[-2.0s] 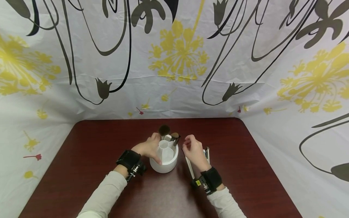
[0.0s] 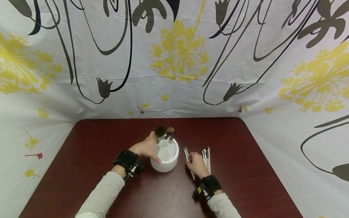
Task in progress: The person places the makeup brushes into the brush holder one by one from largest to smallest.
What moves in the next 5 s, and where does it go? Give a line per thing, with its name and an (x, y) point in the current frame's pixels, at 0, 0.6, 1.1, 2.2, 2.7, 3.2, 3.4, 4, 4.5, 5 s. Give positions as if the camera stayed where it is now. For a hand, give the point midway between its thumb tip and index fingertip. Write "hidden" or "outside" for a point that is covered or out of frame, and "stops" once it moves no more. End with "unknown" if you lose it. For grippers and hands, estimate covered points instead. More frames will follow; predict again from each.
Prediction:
thin cream brush with brown tip: (189, 161) (189, 162) (190, 161) (190, 160) (190, 157) (189, 153) (189, 151) (188, 148) (184, 145) (182, 143)
right hand: (189, 161) (191, 164) (193, 165) (193, 162) (193, 158) (192, 155) (192, 153) (190, 149) (186, 145) (184, 143)

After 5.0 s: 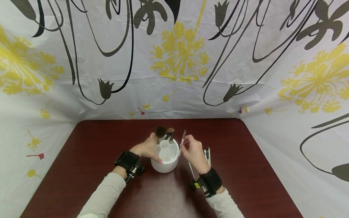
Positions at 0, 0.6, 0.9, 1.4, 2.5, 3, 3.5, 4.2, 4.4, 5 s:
thin cream brush with brown tip: (182, 143) (179, 144) (177, 144) (175, 146) (174, 148) (177, 149) stops
right hand: (184, 143) (181, 143) (180, 143) (177, 144) (179, 147) (191, 148) (205, 150) (213, 153) (214, 154) (213, 158)

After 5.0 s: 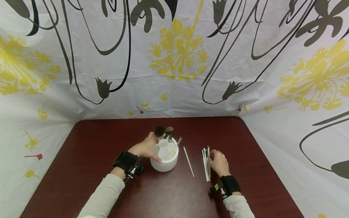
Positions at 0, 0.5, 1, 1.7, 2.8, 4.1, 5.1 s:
thin cream brush with angled dark tip: (208, 163) (208, 163) (208, 163) (209, 163) (211, 160) (201, 147) (189, 141)
right hand: (212, 157) (211, 159) (211, 160) (212, 163) (213, 157) (203, 146) (191, 141)

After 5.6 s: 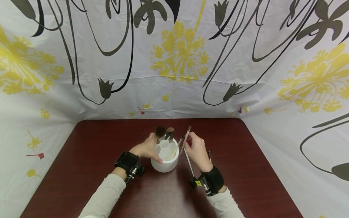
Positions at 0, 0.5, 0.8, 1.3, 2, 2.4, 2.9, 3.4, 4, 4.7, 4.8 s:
thin cream brush with angled dark tip: (185, 140) (181, 141) (179, 142) (177, 144) (175, 145) (174, 146) (170, 150) stops
right hand: (187, 140) (183, 140) (182, 140) (179, 142) (177, 144) (177, 144) (179, 144) (189, 147) (205, 150) (211, 153) (211, 153)

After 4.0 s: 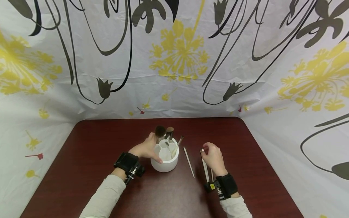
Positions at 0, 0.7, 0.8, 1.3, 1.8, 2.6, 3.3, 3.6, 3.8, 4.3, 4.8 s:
thin white brush with white tip: (206, 167) (206, 167) (206, 167) (206, 167) (206, 167) (206, 162) (206, 162) (206, 161) (206, 159) (205, 153) (204, 149)
right hand: (205, 149) (211, 152) (211, 153) (210, 156) (209, 158) (208, 160) (207, 160) (207, 160) (208, 158) (207, 153) (205, 149)

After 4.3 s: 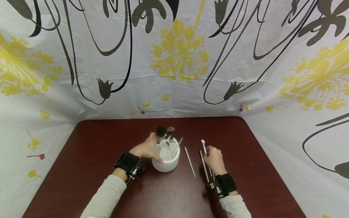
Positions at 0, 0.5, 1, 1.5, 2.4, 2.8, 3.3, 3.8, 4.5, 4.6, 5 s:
thin white brush with white tip: (206, 154) (204, 150) (203, 147) (200, 146) (190, 144) (187, 144) (182, 145) (180, 145) stops
right hand: (208, 153) (206, 149) (204, 146) (202, 145) (192, 143) (189, 142) (185, 142) (184, 142) (183, 144) stops

